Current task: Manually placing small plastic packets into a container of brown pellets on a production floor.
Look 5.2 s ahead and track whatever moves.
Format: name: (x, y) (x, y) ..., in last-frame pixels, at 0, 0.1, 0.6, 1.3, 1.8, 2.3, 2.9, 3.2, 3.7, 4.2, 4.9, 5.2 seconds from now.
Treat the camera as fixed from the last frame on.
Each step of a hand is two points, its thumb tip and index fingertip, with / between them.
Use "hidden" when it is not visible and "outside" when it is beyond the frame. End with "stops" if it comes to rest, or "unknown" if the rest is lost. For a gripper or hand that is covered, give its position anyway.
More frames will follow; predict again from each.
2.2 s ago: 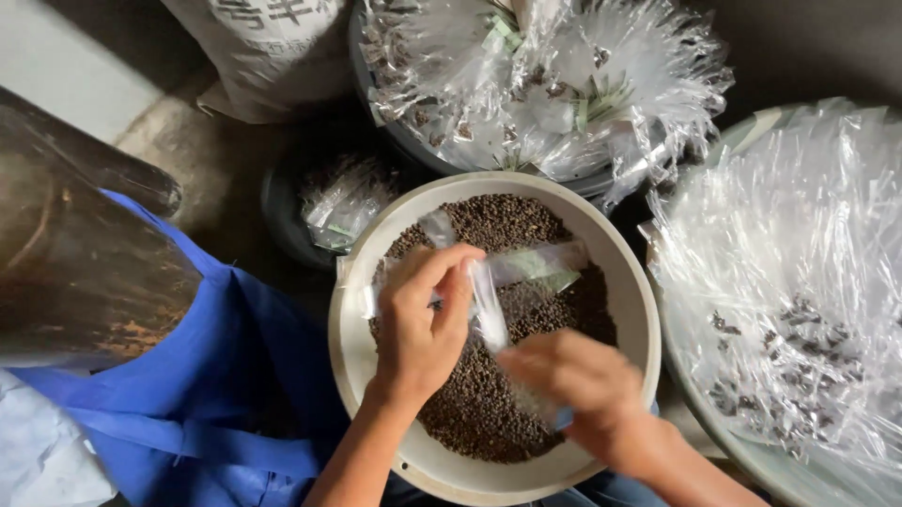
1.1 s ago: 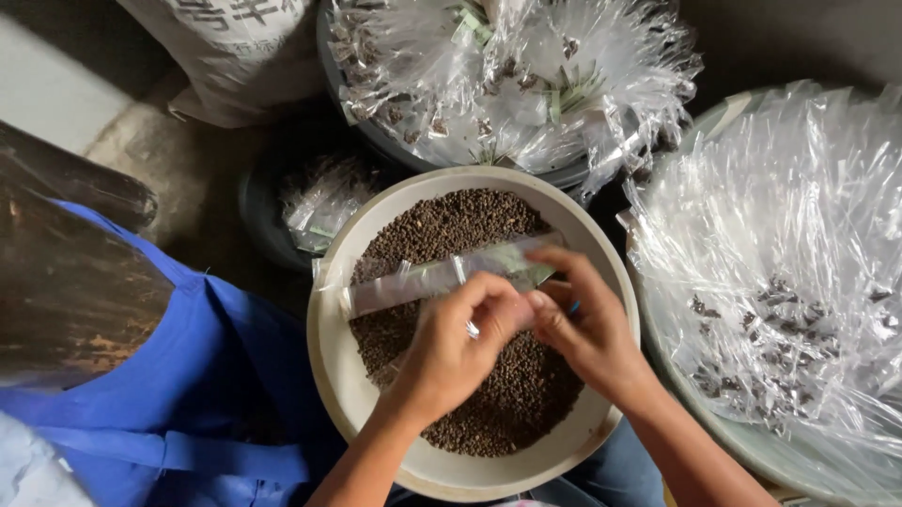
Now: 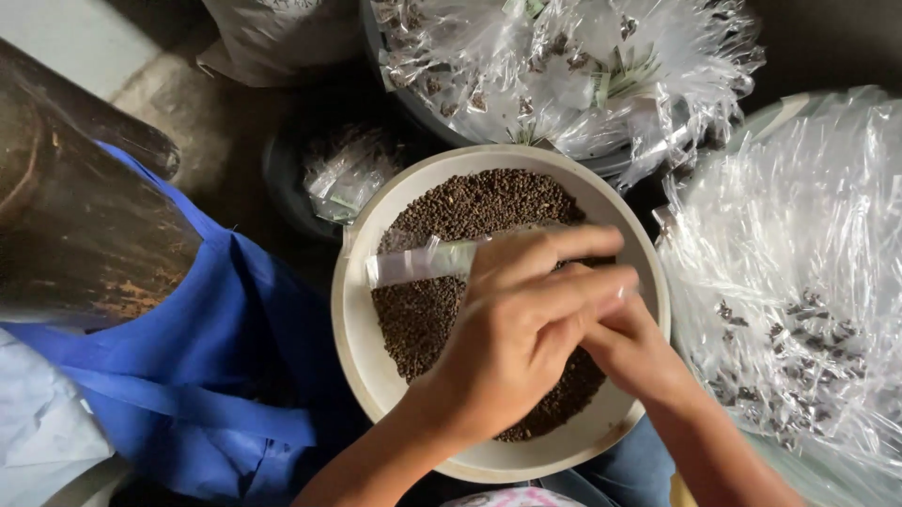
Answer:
small blue plastic spoon: (589, 283) (586, 281) (593, 316) (573, 365) (557, 404) (614, 284) (640, 309) (611, 378) (575, 334) (542, 293) (594, 323) (632, 277)
narrow clear plastic packet: (617, 293) (602, 306) (518, 380) (555, 329) (521, 321) (583, 276) (566, 298) (512, 256) hidden hidden hidden hidden
narrow clear plastic packet: hidden hidden hidden hidden hidden hidden hidden hidden hidden (593, 468) (544, 382) (492, 335)
left hand: (607, 302)/(632, 283) (604, 382)/(594, 368) (555, 395)/(525, 374) (618, 342)/(592, 279) (520, 253)/(526, 245) (555, 309)/(580, 308) (568, 349)/(571, 313) (455, 175)/(458, 175) (594, 247)/(577, 282) (607, 391)/(595, 370) (564, 380)/(540, 348) (494, 302)/(462, 267)
right hand: (562, 315)/(544, 292) (569, 330)/(553, 301) (607, 274)/(590, 301) (563, 355)/(559, 294) (555, 390)/(519, 360) (584, 277)/(593, 278) (601, 303)/(587, 297) (574, 359)/(571, 358) (812, 311)/(767, 310) (530, 312)/(510, 307) (603, 315)/(577, 322) (612, 281)/(576, 283)

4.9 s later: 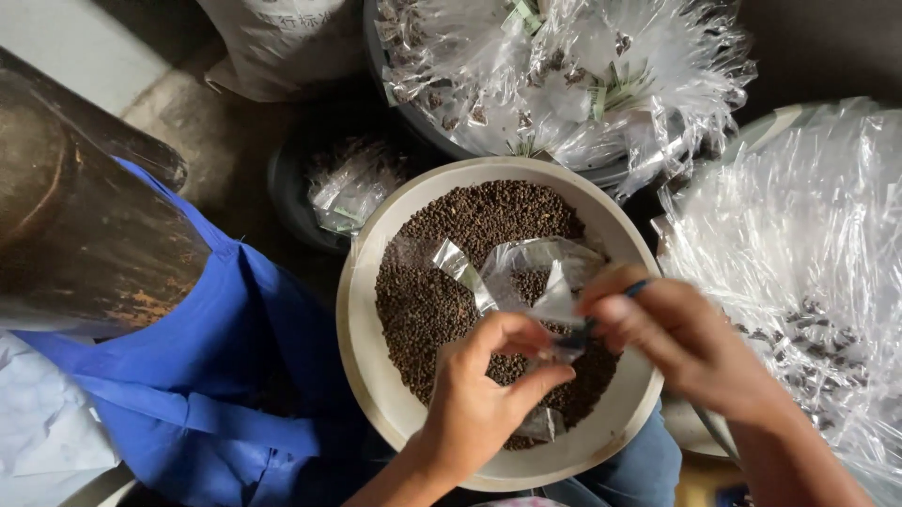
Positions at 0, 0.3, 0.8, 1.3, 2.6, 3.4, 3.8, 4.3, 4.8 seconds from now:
small blue plastic spoon: (599, 320) (637, 273) (610, 328) (584, 382) (597, 353) (622, 286) (634, 280) (655, 268) (618, 280)
narrow clear plastic packet: (550, 377) (499, 329) (563, 336) (536, 311) (513, 264) hidden hidden hidden hidden
narrow clear plastic packet: hidden hidden hidden hidden hidden (575, 346) (468, 368) (548, 324) (555, 322)
left hand: (570, 376)/(546, 343) (501, 297)/(469, 262) (620, 378)/(601, 306) (530, 280)/(545, 254) (456, 179)/(444, 178) (618, 285)/(637, 270) (508, 389)/(420, 334) (561, 341)/(541, 324) (596, 353)/(588, 287)
right hand: (609, 311)/(582, 319) (618, 277)/(581, 280) (592, 317)/(581, 320) (544, 380)/(540, 366) (568, 345)/(566, 346) (594, 300)/(582, 286) (513, 368)/(486, 355) (671, 266)/(634, 270) (578, 310)/(573, 309)

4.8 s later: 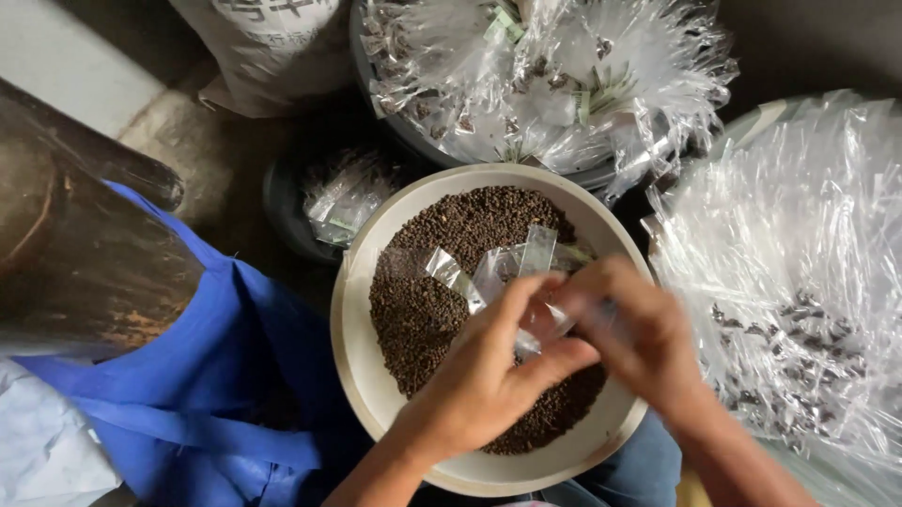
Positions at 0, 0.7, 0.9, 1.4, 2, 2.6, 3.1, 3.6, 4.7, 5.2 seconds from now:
small blue plastic spoon: (603, 279) (571, 291) (564, 294) (604, 303) (709, 338) (592, 284) (606, 279) (626, 271) hidden (597, 287)
narrow clear plastic packet: (544, 324) (547, 298) (523, 316) (532, 311) (590, 236) hidden hidden hidden hidden hidden
narrow clear plastic packet: hidden hidden hidden hidden hidden (535, 317) (456, 390) (515, 339) (534, 309) (548, 308)
left hand: (582, 353)/(574, 288) (518, 322)/(539, 319) (522, 285)/(519, 285) (537, 338)/(537, 305) (524, 161)/(515, 151) (570, 253)/(573, 249) (511, 422)/(416, 374) (546, 337)/(523, 319) (508, 308)/(525, 285) (545, 330)/(543, 304)
right hand: (567, 311)/(562, 310) (552, 286)/(546, 302) (534, 299)/(534, 298) (563, 299)/(554, 301) (666, 327)/(664, 320) (585, 282)/(570, 242) (494, 357)/(474, 341) (645, 270)/(608, 281) (555, 310)/(548, 313) (559, 299)/(552, 280)

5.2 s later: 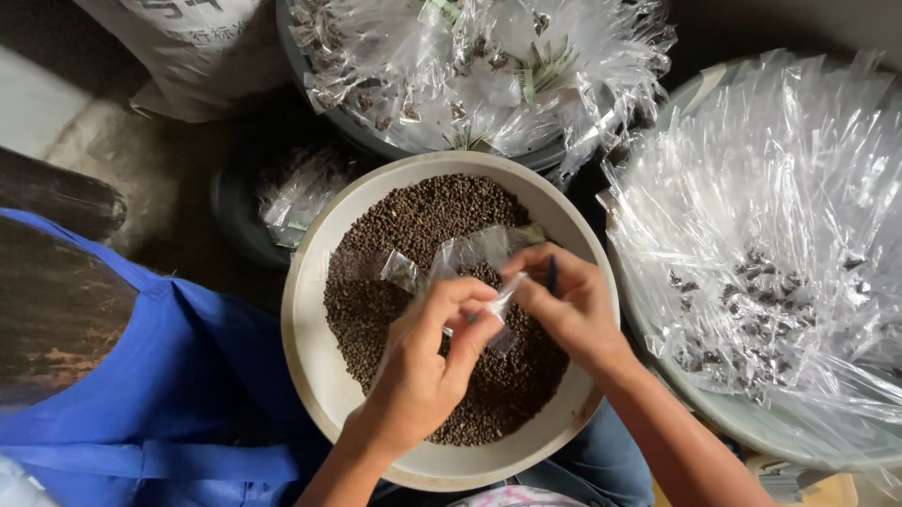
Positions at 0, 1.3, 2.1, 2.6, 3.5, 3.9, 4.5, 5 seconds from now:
small blue plastic spoon: (551, 273) hidden (483, 319) (522, 322) (579, 296) (603, 285) (549, 271) (558, 303)
narrow clear plastic packet: hidden hidden (378, 459) (477, 365) (491, 298) (522, 299) (507, 302) (495, 323)
left hand: (498, 324)/(493, 297) (522, 275)/(529, 254) (411, 425)/(333, 411) (510, 374)/(482, 339) (435, 243)/(437, 242) (493, 300)/(474, 301) (489, 297)/(497, 303) (489, 303)/(491, 300)
right hand: (516, 289)/(507, 271) (750, 321)/(784, 301) (486, 345)/(467, 337) (519, 322)/(517, 335) (544, 347)/(531, 327) (555, 283)/(559, 281) (517, 269)/(534, 268) (523, 310)/(519, 337)

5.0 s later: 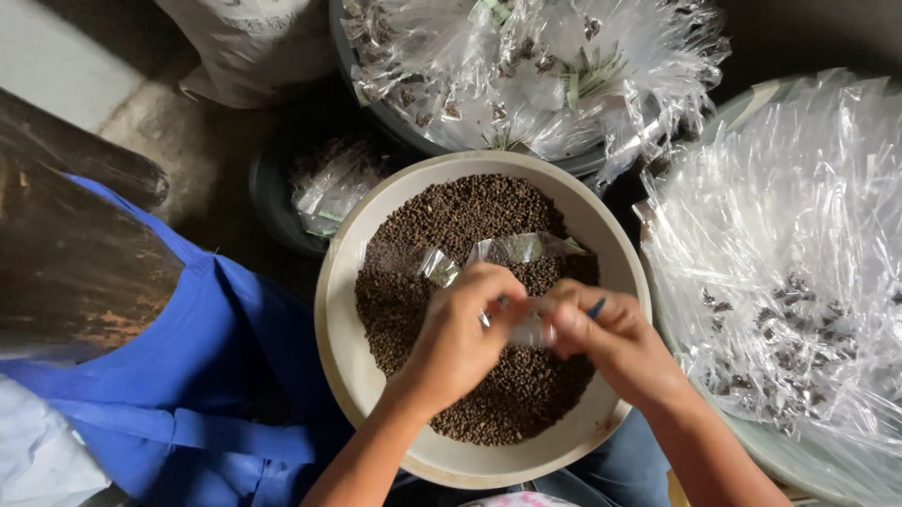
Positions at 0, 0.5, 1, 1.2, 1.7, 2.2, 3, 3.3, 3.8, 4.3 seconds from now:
small blue plastic spoon: (595, 308) (716, 317) (821, 325) (629, 306) (546, 305) (549, 308) (532, 291) (581, 306) (588, 339) (595, 374)
narrow clear plastic packet: (528, 324) (526, 257) hidden hidden hidden hidden hidden hidden hidden hidden
narrow clear plastic packet: hidden hidden (570, 251) (570, 257) (530, 267) (510, 285) (471, 352) (505, 362) (488, 301) (512, 306)
left hand: (523, 304)/(526, 301) (450, 161)/(454, 162) (561, 243)/(562, 255) (580, 253)/(577, 248) (539, 289)/(529, 242) (525, 244)/(535, 243) (506, 373)/(423, 343) (564, 377)/(530, 350) (546, 297)/(510, 279) (481, 235)/(486, 235)
right hand: (559, 312)/(552, 340) (595, 356)/(588, 356) (849, 295)/(803, 315) (654, 273)/(629, 253) (551, 288)/(546, 304) (557, 283)/(552, 234) (527, 283)/(527, 305) (588, 280)/(570, 305) (516, 341)/(511, 293) (540, 364)/(526, 339)

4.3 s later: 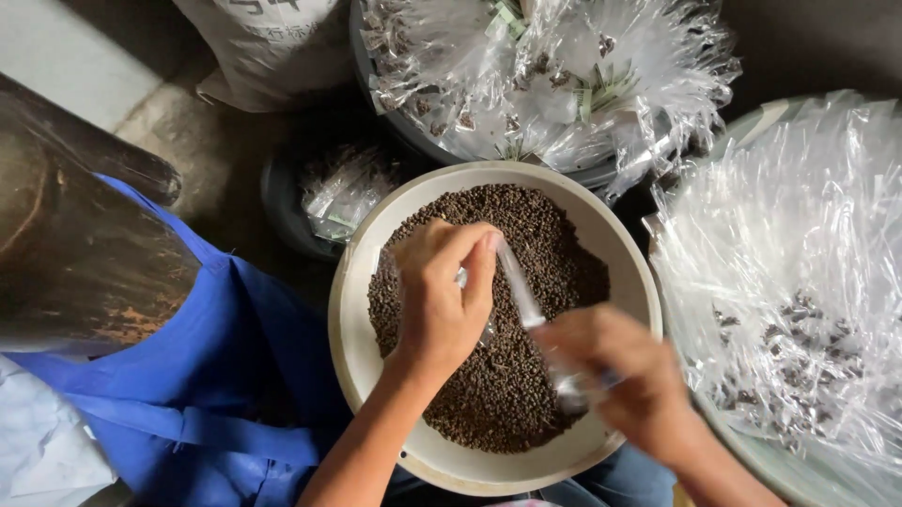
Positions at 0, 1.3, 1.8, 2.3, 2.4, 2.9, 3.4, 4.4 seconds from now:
small blue plastic spoon: (609, 377) (606, 304) (621, 320) (634, 334) (567, 323) (568, 322) (545, 310) (553, 301)
narrow clear plastic packet: (527, 307) (553, 312) (613, 217) hidden hidden hidden hidden hidden
narrow clear plastic packet: (458, 279) (458, 279) (471, 305) (545, 293) (551, 271) (522, 297) (535, 293) (522, 312)
left hand: (499, 236)/(503, 236) (569, 320)/(565, 308) (493, 264)/(514, 251) (554, 268)/(556, 258) (570, 273)/(564, 264) (551, 253)/(544, 247) (549, 245)/(551, 241) (547, 246)/(551, 241)
right hand: (553, 366)/(541, 340) (563, 301)/(568, 254) (728, 309)/(728, 303) (672, 290)/(648, 294) (574, 311)/(565, 270) (574, 294)/(560, 264) (544, 293)/(539, 316) (566, 286)/(548, 243)

